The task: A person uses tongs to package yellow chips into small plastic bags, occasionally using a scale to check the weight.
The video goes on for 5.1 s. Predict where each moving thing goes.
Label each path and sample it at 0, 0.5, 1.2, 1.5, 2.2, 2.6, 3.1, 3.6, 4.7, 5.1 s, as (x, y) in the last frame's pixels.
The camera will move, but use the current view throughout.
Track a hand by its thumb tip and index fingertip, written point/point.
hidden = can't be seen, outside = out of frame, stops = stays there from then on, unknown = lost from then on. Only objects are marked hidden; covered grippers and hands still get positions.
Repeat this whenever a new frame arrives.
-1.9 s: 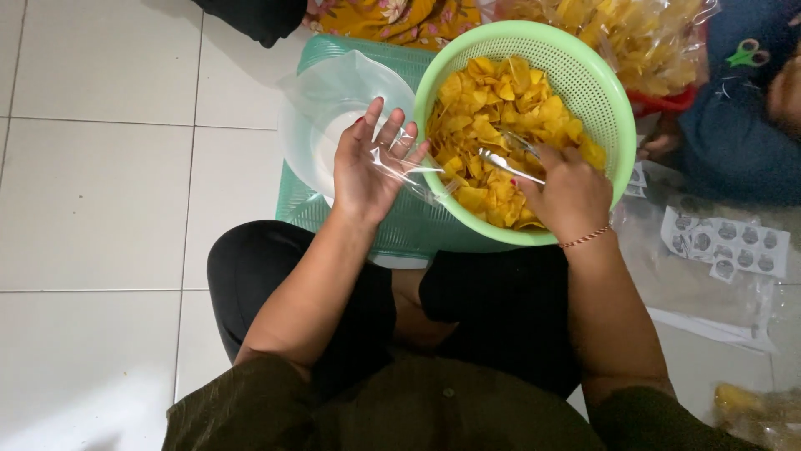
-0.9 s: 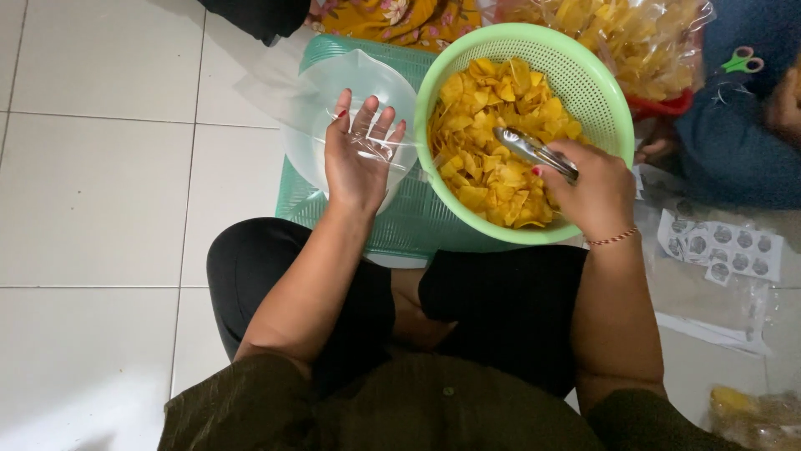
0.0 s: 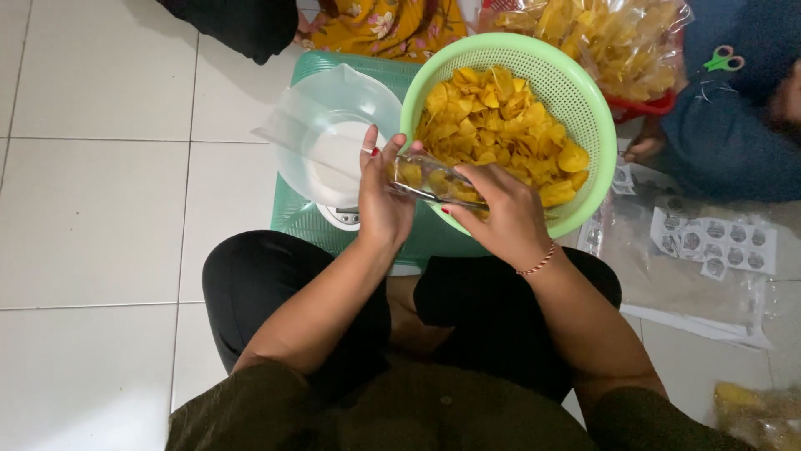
metal tongs: (444, 183) (453, 187) (524, 173) (521, 170) (522, 171) (513, 163) (528, 171) (516, 174) (541, 176) (582, 205)
small clear plastic bag: (357, 157) (358, 157) (435, 179) (412, 201) (346, 263) (400, 259) (418, 186) (434, 170) (409, 161) (421, 172)
left hand: (377, 152)/(370, 128) (358, 145)/(359, 124) (400, 155)/(419, 131) unknown
right hand: (449, 208)/(456, 169) (464, 215)/(473, 167) (533, 196)/(548, 162) (530, 197)/(555, 163) (532, 193)/(553, 161) (524, 188)/(540, 158) (536, 196)/(549, 165) (525, 197)/(542, 166) (536, 204)/(565, 163) (578, 231)/(596, 190)

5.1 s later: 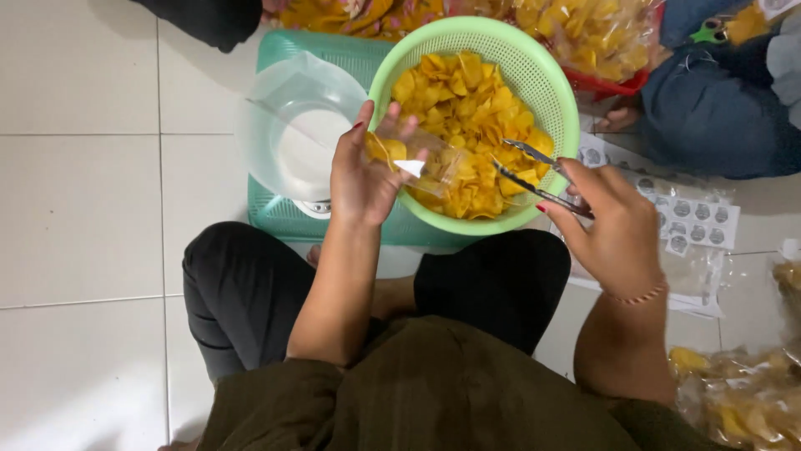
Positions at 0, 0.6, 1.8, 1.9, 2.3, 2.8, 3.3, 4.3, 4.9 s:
metal tongs: (544, 180) (503, 165) (493, 196) (501, 189) (527, 173) (501, 173) (514, 173) (451, 188) (520, 171)
small clear plastic bag: (382, 150) (405, 145) (385, 157) (379, 145) (382, 153) (378, 152) (375, 151) (374, 154) (374, 146)
left hand: (359, 127)/(370, 103) (374, 127)/(374, 110) (369, 143)/(346, 112) (358, 138)/(332, 108) (355, 138)/(333, 107) (345, 140)/(326, 109) (340, 140)/(324, 110) (334, 145)/(325, 119) (322, 143)/(319, 120)
right hand: (540, 207)/(558, 164) (519, 189)/(519, 155) (503, 220)/(502, 182) (513, 223)/(519, 176) (524, 201)/(558, 181) (506, 197)/(520, 175) (520, 191)/(531, 173) (475, 216)/(469, 184) (526, 199)/(546, 171)

